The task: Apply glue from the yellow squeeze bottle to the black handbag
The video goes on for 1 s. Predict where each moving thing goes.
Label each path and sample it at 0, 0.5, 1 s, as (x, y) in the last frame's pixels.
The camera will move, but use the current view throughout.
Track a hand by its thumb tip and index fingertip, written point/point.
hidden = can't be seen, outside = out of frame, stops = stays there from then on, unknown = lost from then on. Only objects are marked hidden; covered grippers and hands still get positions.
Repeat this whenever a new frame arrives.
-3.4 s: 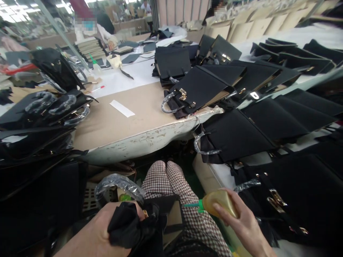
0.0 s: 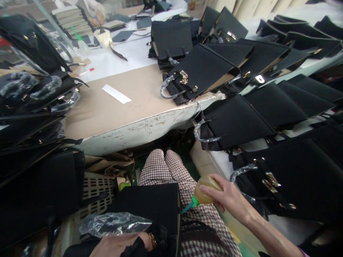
yellow squeeze bottle: (206, 191) (206, 195) (209, 209)
right hand: (201, 184)/(203, 183) (200, 187)/(201, 191) (202, 198)/(200, 202)

